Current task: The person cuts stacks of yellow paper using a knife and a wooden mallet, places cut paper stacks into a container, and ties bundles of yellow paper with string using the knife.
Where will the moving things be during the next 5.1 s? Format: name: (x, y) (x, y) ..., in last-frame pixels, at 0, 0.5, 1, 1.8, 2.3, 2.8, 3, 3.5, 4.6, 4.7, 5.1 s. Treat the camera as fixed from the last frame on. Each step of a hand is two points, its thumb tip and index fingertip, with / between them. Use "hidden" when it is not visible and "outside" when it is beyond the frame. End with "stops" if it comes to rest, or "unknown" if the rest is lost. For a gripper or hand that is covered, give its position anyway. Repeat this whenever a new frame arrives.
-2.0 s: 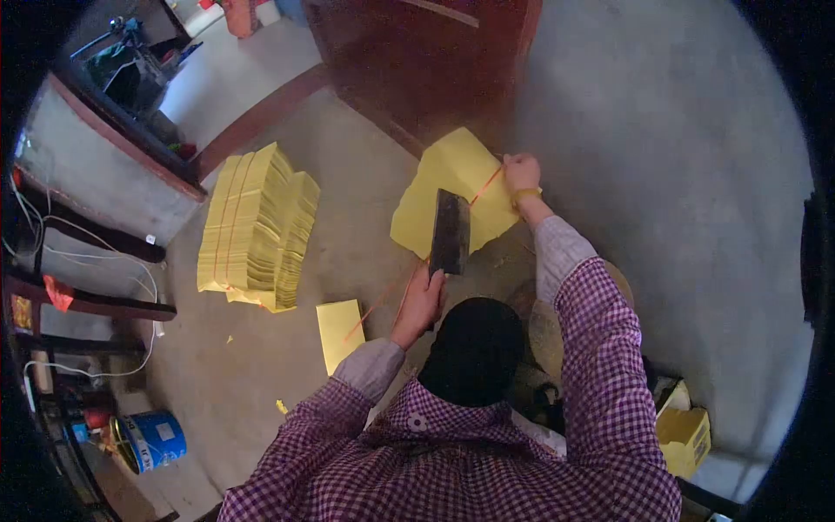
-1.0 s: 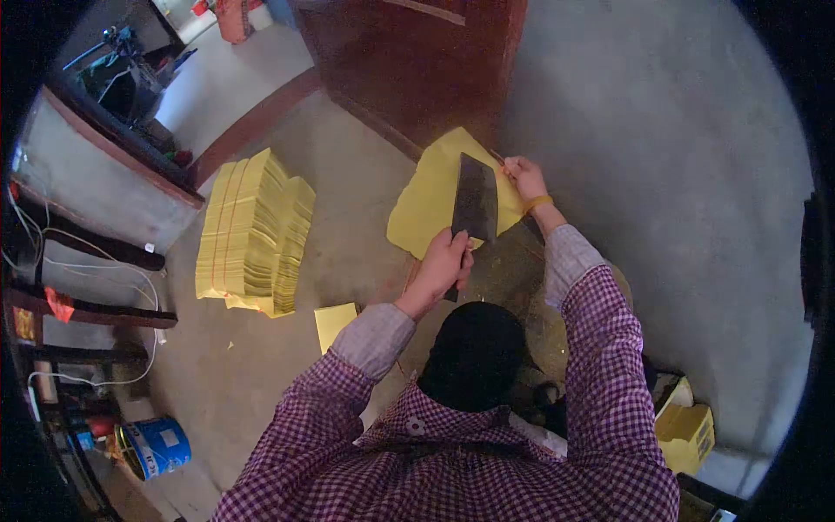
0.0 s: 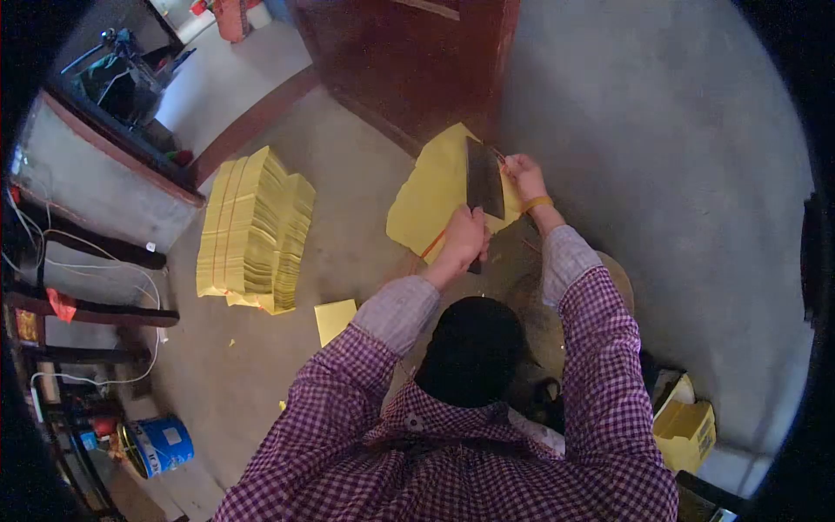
cleaver with dark blade: (484, 187) (484, 191) (486, 195) (510, 276) (580, 340) (574, 349) stops
red plastic string: (433, 244) (433, 244) (403, 292) stops
small yellow paper sheet: (335, 321) (335, 321) (335, 321) (335, 321) (335, 321) (335, 321) (335, 321) (339, 340) (376, 363) stops
left hand: (480, 207)/(484, 219) (481, 212)/(482, 224) (481, 220)/(483, 231) (457, 293)/(471, 267) (550, 328)/(569, 318) (528, 318)/(536, 308) (412, 310)/(411, 299) (332, 343)/(337, 345) (486, 205)/(516, 166) (474, 207)/(510, 163) (467, 203)/(499, 161)
right hand: (506, 156)/(505, 165) (508, 155)/(507, 164) (512, 150)/(510, 159) (635, 259)/(629, 250) (678, 271)/(673, 262) (646, 286)/(638, 278) (641, 286)/(635, 276) (632, 301)/(628, 291) (628, 289)/(619, 278) (636, 292)/(627, 281) (645, 301)/(636, 290)

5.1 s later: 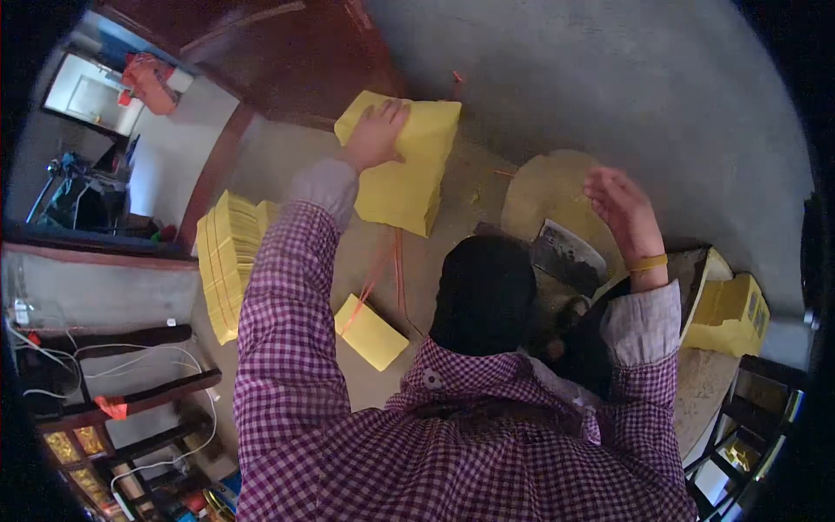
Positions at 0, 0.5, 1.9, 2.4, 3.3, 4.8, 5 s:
thick stack of foil-printed yellow paper: (399, 154) (399, 152) (496, 112) (595, 104) (578, 180) (589, 146) (583, 148)
left hand: (399, 159)/(408, 107) (404, 156)/(412, 110) (470, 137)/(488, 122) (524, 99)/(552, 93) (554, 208)/(545, 159) (550, 108)/(534, 121) (531, 110)/(547, 128)
right hand: (610, 179)/(596, 172) (599, 180)/(586, 172) (584, 172)/(554, 138) (653, 162)/(644, 147) (620, 214)/(621, 189) (636, 160)/(622, 166) (650, 164)/(625, 157)

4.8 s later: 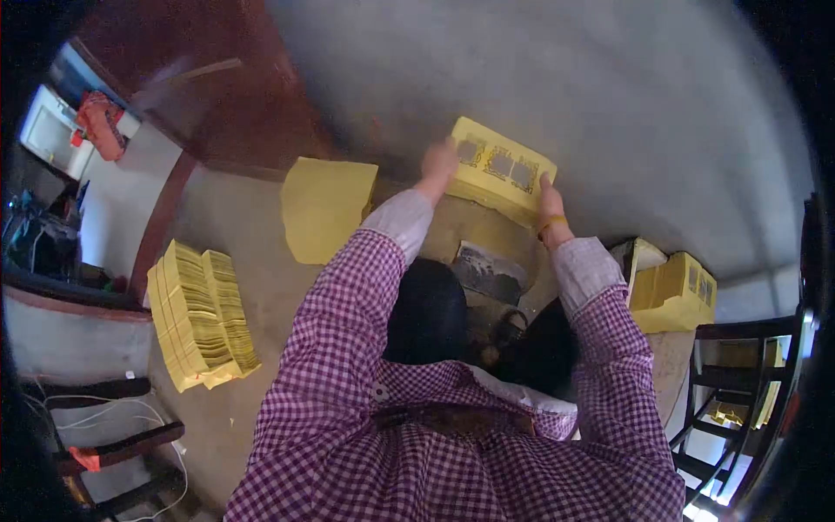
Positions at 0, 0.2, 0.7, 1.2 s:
left hand: (457, 139)/(445, 153) (436, 144)/(453, 158) (414, 171)/(416, 177) (302, 375)/(301, 373)

